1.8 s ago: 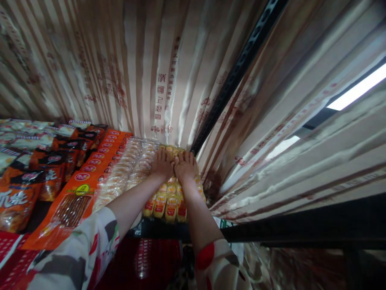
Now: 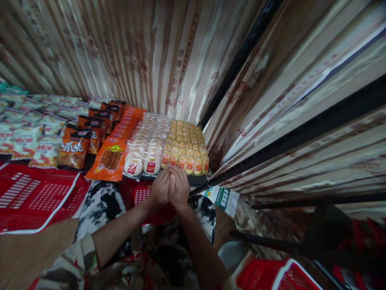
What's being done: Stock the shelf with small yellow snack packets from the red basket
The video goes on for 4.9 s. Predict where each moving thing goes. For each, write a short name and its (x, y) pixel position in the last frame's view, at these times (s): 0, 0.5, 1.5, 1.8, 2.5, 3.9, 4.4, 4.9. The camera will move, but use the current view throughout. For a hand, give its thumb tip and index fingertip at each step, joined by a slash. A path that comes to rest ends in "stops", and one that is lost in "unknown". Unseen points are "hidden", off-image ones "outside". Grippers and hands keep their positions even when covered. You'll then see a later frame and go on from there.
right hand: (174, 176)/(168, 169) (153, 185)/(149, 175) (143, 139)/(144, 134) (142, 135)/(144, 129) (145, 129)/(150, 123) (141, 132)/(144, 128) (137, 146)/(140, 140) (137, 151)/(140, 143)

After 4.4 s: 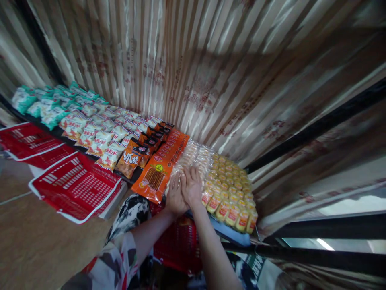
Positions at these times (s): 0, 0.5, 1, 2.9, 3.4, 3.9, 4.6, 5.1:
left hand: (192, 194)/(190, 177) (188, 192)/(190, 177) (183, 192)/(188, 179) (187, 202)/(192, 188) (179, 204)/(182, 190) (175, 221)/(175, 206) stops
right hand: (183, 176)/(185, 168) (183, 181)/(185, 172) (183, 197)/(186, 184) (184, 199)/(188, 186) (187, 205)/(192, 192) (182, 217)/(186, 203) stops

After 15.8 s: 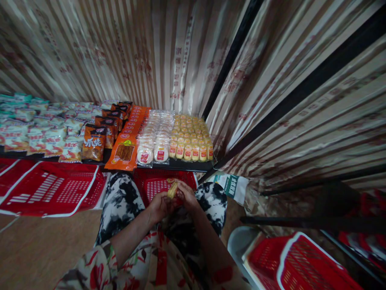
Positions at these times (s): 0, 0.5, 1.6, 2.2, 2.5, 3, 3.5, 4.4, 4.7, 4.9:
small yellow snack packet: (173, 191) (172, 193) (171, 180) (176, 168) (178, 162) (174, 155) (174, 153) stops
left hand: (170, 195)/(174, 195) (167, 195)/(169, 195) (172, 182)/(167, 179) (173, 173)/(172, 170) (172, 168)/(175, 163) (171, 165)/(173, 160) (171, 164)/(174, 159) (171, 166)/(177, 161) stops
right hand: (177, 183)/(175, 181) (176, 183)/(173, 184) (176, 183)/(175, 182) (179, 176)/(180, 174) (180, 169)/(180, 167) (177, 162)/(177, 162) (177, 159)/(177, 159) stops

